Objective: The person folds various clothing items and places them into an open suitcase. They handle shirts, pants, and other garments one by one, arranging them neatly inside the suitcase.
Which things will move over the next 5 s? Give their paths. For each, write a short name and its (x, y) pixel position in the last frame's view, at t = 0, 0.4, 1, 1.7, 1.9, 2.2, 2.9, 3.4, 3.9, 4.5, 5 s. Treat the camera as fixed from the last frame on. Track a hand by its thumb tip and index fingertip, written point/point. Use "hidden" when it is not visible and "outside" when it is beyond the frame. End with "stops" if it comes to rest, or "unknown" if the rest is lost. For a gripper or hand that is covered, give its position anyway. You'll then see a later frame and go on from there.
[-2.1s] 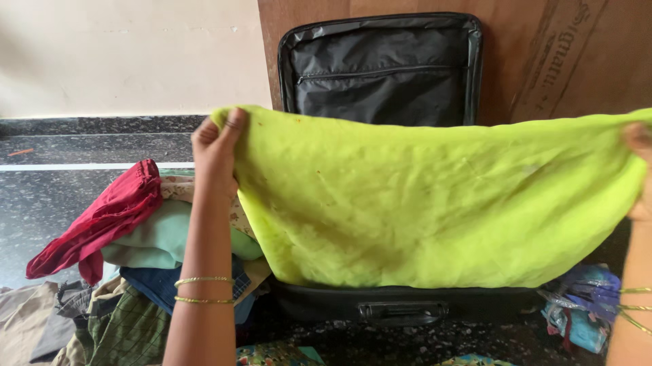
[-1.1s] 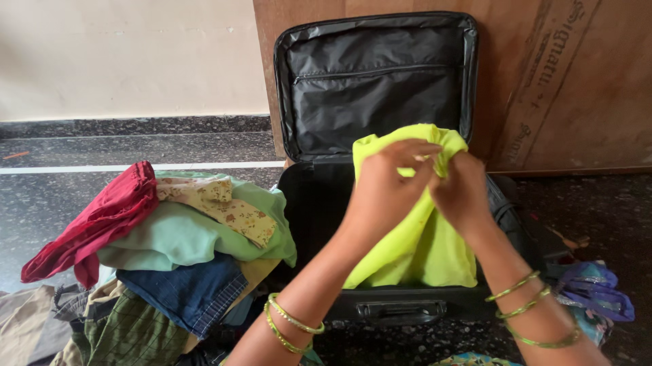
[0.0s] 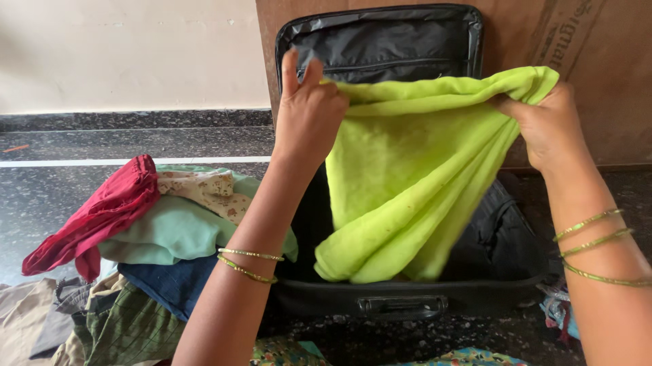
lime green cloth: (418, 168) (407, 143) (395, 193) (413, 171) (386, 230) (384, 243) (378, 238) (373, 239) (371, 244) (372, 241) (367, 237)
left hand: (327, 104)/(331, 111) (316, 88)/(323, 73) (324, 133)/(329, 127) (330, 177)/(329, 174) (333, 255)/(330, 257) (335, 279)/(332, 276) (339, 222)/(338, 198) (351, 281)/(353, 265) (334, 275)/(335, 258) (335, 280)/(339, 267) (351, 274)/(349, 255)
right hand: (493, 98)/(494, 84) (509, 91)/(509, 75) (461, 131)/(468, 121) (468, 187)/(460, 166) (446, 262)/(441, 245) (449, 287)/(453, 279) (412, 207)/(420, 200) (406, 253)/(407, 245) (411, 249)/(421, 234) (404, 253)/(423, 247) (390, 247)/(397, 244)

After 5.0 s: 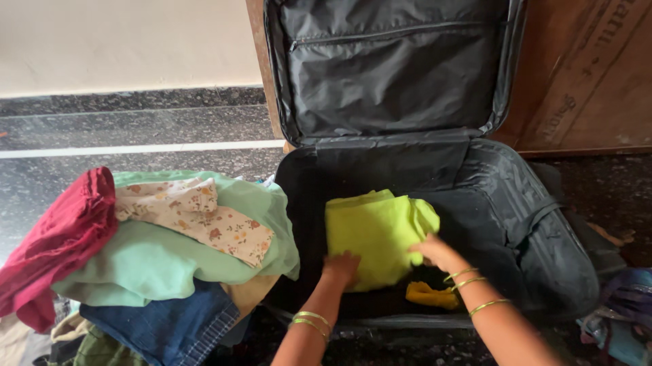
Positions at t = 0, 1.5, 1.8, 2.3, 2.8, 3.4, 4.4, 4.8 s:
lime green cloth: (379, 236) (382, 242) (380, 234) (375, 243) (382, 245) (385, 244) (469, 222) (471, 222)
left hand: (362, 280)/(358, 257) (334, 226)/(331, 217) (340, 235)/(333, 220) (341, 268)/(341, 254) (343, 264)/(346, 249) (344, 265)/(347, 249) (349, 269)/(346, 248) (350, 268)/(344, 249)
right hand: (406, 248)/(414, 242) (431, 218)/(433, 214) (418, 225)/(425, 208) (397, 230)/(395, 211) (390, 259)/(391, 221) (388, 256)/(388, 215) (481, 227)/(499, 221) (440, 243)/(448, 215)

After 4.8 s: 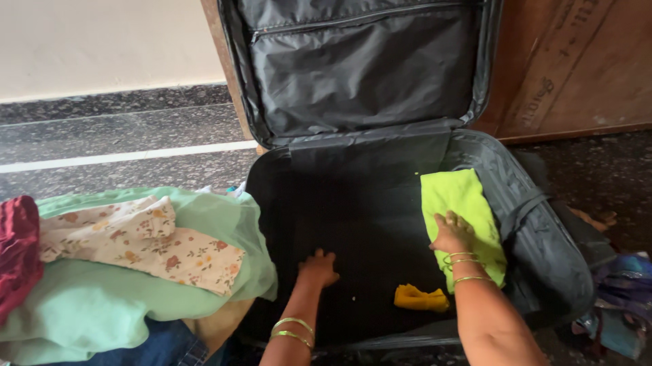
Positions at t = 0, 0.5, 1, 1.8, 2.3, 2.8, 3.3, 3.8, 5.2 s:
lime green cloth: (461, 224) (466, 265) stops
pink-red garment: (17, 249) (17, 249) (17, 249) (17, 249) (20, 264) outside (286, 228) (357, 251) (415, 236)
left hand: (338, 278)/(331, 257) (337, 274)/(333, 249) (354, 270)/(351, 251) (71, 251)/(31, 225) (20, 268)/outside outside (208, 256)/(221, 243) (335, 253)/(341, 241) (378, 277)/(351, 244)
right hand: (430, 245)/(437, 215) (392, 217)/(398, 190) (370, 321)/(373, 290) (379, 297)/(386, 280) (380, 297)/(387, 284) (377, 297)/(383, 286) (377, 291)/(382, 281) (368, 293)/(380, 259) (449, 248)/(440, 236)

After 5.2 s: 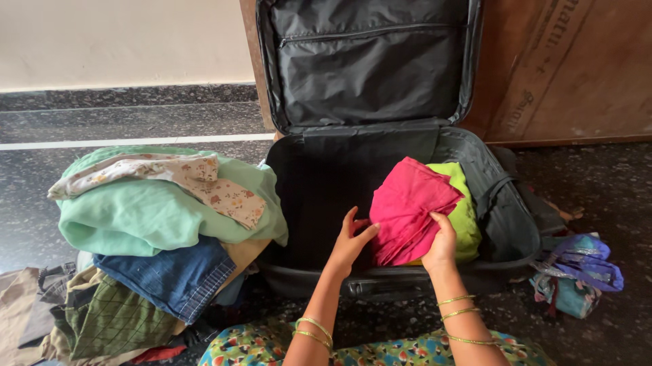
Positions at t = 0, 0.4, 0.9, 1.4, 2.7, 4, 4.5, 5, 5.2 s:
pink-red garment: (410, 210) (407, 214) (392, 225) (393, 223) (435, 209) (423, 213) (422, 213) (421, 214) (422, 208)
left hand: (377, 227)/(356, 207) (386, 234)/(379, 225) (372, 224)/(361, 209) (369, 228)/(355, 212) (385, 239)/(377, 225) (386, 241)/(382, 235) stops
right hand: (436, 213)/(429, 205) (445, 206)/(428, 195) (424, 208)/(412, 200) (409, 223)/(409, 211) (443, 196)/(458, 194) (426, 213)/(437, 198) (427, 217)/(440, 203) (427, 216)/(439, 197) (431, 203)/(439, 189)

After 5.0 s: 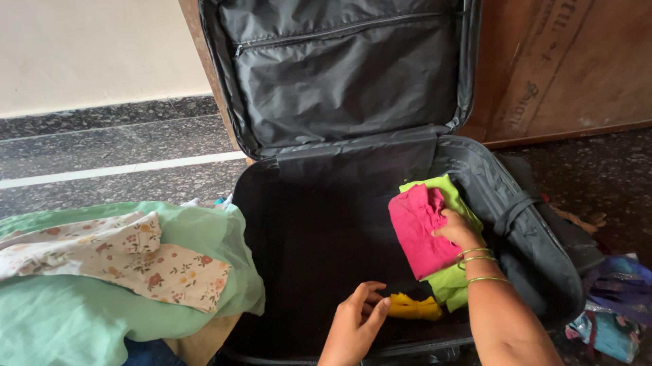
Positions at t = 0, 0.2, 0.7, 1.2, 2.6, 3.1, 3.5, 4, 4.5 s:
pink-red garment: (424, 230) (425, 223) (439, 217) (443, 217) (449, 234) stops
white floral garment: (127, 254) (127, 254) (127, 254) (127, 254) (127, 254) (127, 254) (138, 249) (276, 210) (350, 255)
left hand: (388, 300)/(383, 287) (388, 300)/(383, 287) (386, 300)/(383, 291) (386, 298)/(382, 287) (372, 311)/(373, 293) (160, 233)/(152, 209) (115, 237)/(102, 230) (230, 198)/(224, 202) (331, 242)/(333, 230)
right hand: (432, 232)/(443, 208) (435, 218)/(442, 199) (451, 209)/(470, 195) (465, 219)/(482, 206) (386, 300)/(383, 277) (370, 300)/(383, 285) (369, 303)/(382, 289) (371, 300)/(380, 287) (409, 268)/(411, 254)

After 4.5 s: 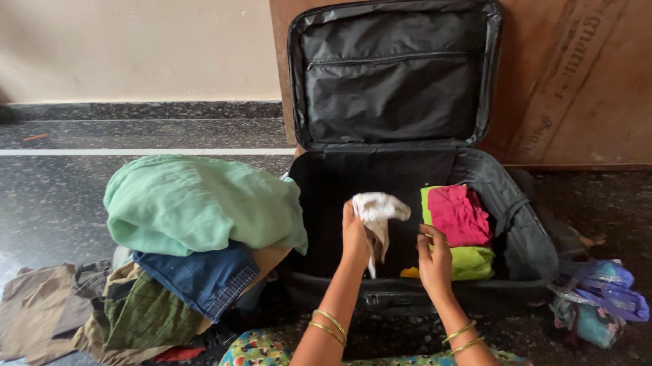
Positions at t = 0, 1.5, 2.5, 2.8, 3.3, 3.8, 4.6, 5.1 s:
white floral garment: (377, 219) (392, 232) (373, 240) (369, 247) (367, 240) (364, 241) (377, 240) (383, 236)
left hand: (364, 206)/(366, 199) (385, 232)/(388, 233) (365, 228)/(362, 215) (359, 233)/(359, 224) (341, 226)/(341, 218) (352, 230)/(350, 221) (349, 233)/(351, 224) (353, 214)/(348, 212)
right hand: (421, 237)/(423, 228) (397, 243)/(397, 220) (389, 243)/(391, 234) (381, 256)/(378, 246) (398, 245)/(394, 242) (373, 265)/(378, 255) (400, 238)/(398, 231) (421, 236)/(424, 237)

